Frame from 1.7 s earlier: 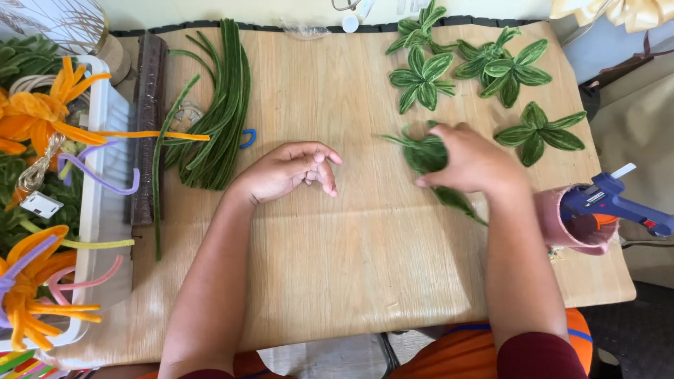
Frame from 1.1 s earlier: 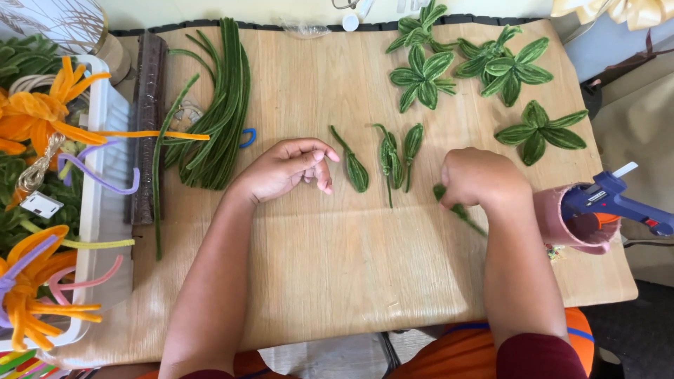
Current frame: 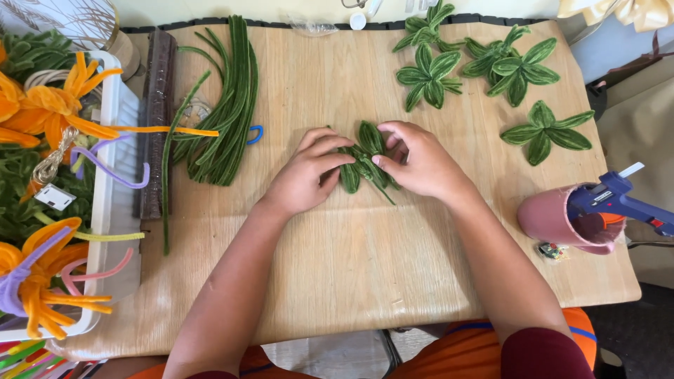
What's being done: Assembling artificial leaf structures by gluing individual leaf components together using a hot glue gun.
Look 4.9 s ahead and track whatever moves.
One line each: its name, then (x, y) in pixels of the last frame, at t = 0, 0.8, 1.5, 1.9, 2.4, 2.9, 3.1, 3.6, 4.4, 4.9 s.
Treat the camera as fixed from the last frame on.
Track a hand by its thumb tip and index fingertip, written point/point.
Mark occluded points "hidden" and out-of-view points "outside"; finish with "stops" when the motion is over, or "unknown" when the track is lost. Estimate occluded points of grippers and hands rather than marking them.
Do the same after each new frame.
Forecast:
green pipe-cleaner leaf: (350, 176) (367, 159) (362, 169) (359, 174) (353, 176) (354, 172) (358, 173) hidden hidden hidden
green pipe-cleaner leaf: (370, 137) (392, 113) stops
left hand: (335, 170)/(353, 162) (363, 171)/(360, 189) (357, 171)/(336, 187) (354, 175)/(331, 188) (344, 176)/(331, 197) (342, 175)/(347, 163) (346, 175)/(353, 170) (368, 203)/(359, 158) (375, 211)/(356, 157) (376, 212)/(356, 155)
right hand: (380, 162)/(379, 129) (365, 168)/(351, 150) (369, 176)/(356, 153) (374, 175)/(358, 164) (363, 176)/(358, 163) (356, 172)/(356, 165) (362, 174)/(354, 157) (365, 177)/(365, 174) (370, 176)/(376, 174) (366, 175)/(371, 172)

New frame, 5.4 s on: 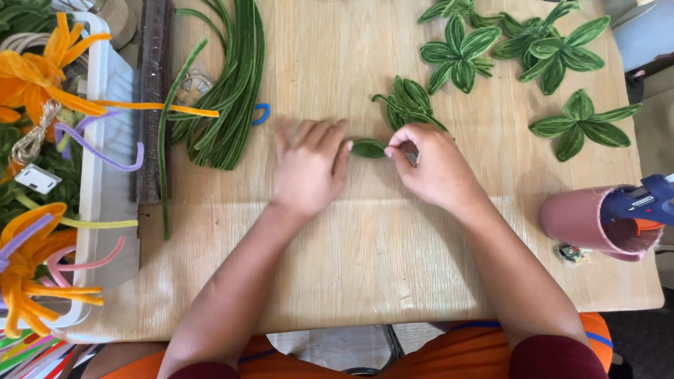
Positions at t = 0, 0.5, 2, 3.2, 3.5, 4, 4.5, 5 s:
green pipe-cleaner leaf: (368, 148) (371, 147) (383, 152) (383, 142) (378, 138) (376, 147) (380, 151) (380, 159)
left hand: (349, 146)/(348, 125) (369, 152)/(375, 162) (380, 166)/(382, 186) (372, 163)/(378, 176) (360, 145)/(367, 168) (373, 159)/(375, 179) (372, 160)/(374, 183) (375, 163)/(362, 187)
right hand: (393, 151)/(390, 147) (379, 154)/(378, 160) (385, 149)/(382, 157) (378, 143)/(375, 131) (386, 135)/(389, 164) (371, 152)/(383, 173) (377, 152)/(372, 138) (386, 163)/(372, 145)

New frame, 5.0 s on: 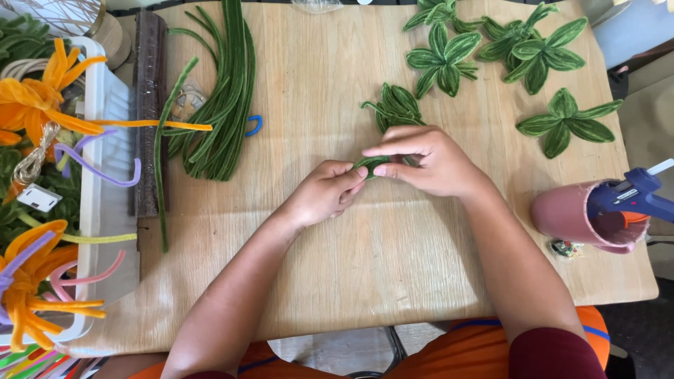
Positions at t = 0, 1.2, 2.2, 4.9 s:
blue hot glue gun: (639, 196) (639, 196) outside (537, 240)
green pipe-cleaner leaf: (371, 163) (363, 161) (340, 140) (348, 135)
left hand: (366, 167)/(354, 191) (358, 166)/(357, 188) (341, 151)/(332, 156) (350, 151)/(344, 150)
right hand: (376, 167)/(362, 151) (462, 164)/(451, 151) outside/(673, 227) (516, 272)/(501, 239)

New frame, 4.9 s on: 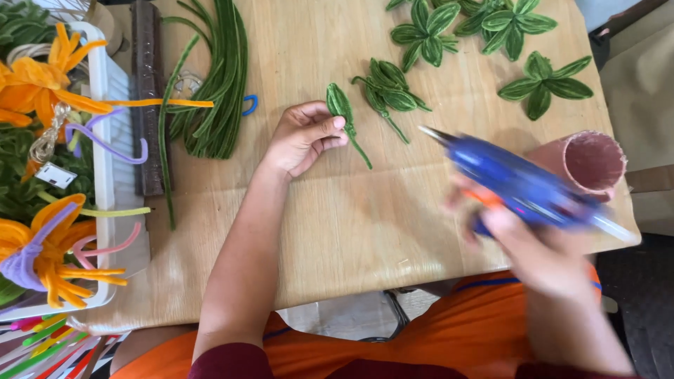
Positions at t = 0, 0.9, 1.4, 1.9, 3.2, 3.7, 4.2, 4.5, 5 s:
blue hot glue gun: (516, 187) (424, 141) (422, 142) (422, 142) (421, 146) (470, 161) (630, 152) (593, 164) (598, 163)
left hand: (343, 122)/(337, 122) (351, 131)/(352, 123) (352, 132)/(353, 123) (352, 133)/(354, 123) (345, 123)/(348, 115) (337, 114)/(339, 107) (340, 120)/(342, 113) (340, 123)/(342, 115) (345, 125)/(345, 115)
right hand: (498, 217)/(484, 191) (426, 150)/(410, 165) (423, 151)/(410, 169) (423, 151)/(411, 169) (421, 153)/(413, 173) (463, 177)/(468, 192) (611, 163)/(612, 154) (607, 155)/(634, 144) (407, 131)/(397, 116)

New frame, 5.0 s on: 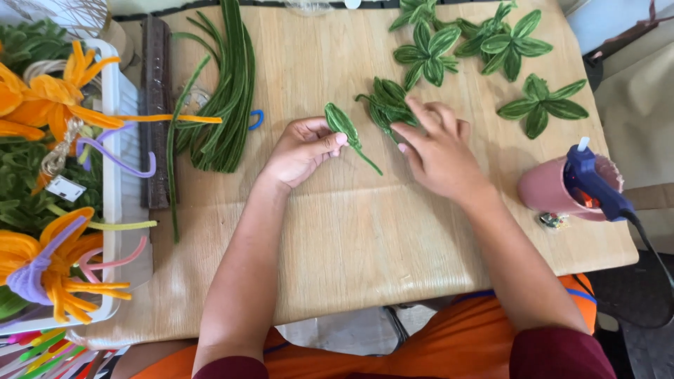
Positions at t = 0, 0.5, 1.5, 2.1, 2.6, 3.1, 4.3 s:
green pipe-cleaner leaf: (341, 124) (342, 124) (348, 129) (347, 128) (350, 131) stops
green pipe-cleaner leaf: (400, 117) (457, 132) (401, 128) (424, 102) (378, 124) (381, 131) (378, 130)
left hand: (346, 139)/(346, 130) (347, 140)/(347, 131) (354, 146)/(353, 139) (352, 145)/(354, 136) (355, 148)/(356, 142) (358, 150)/(359, 142) (362, 154)/(361, 143)
right hand: (407, 146)/(397, 131) (439, 144)/(444, 125) (414, 130)/(400, 133) (431, 122)/(417, 127) (387, 147)/(386, 142) (378, 155)/(381, 154) (377, 154)/(380, 152)

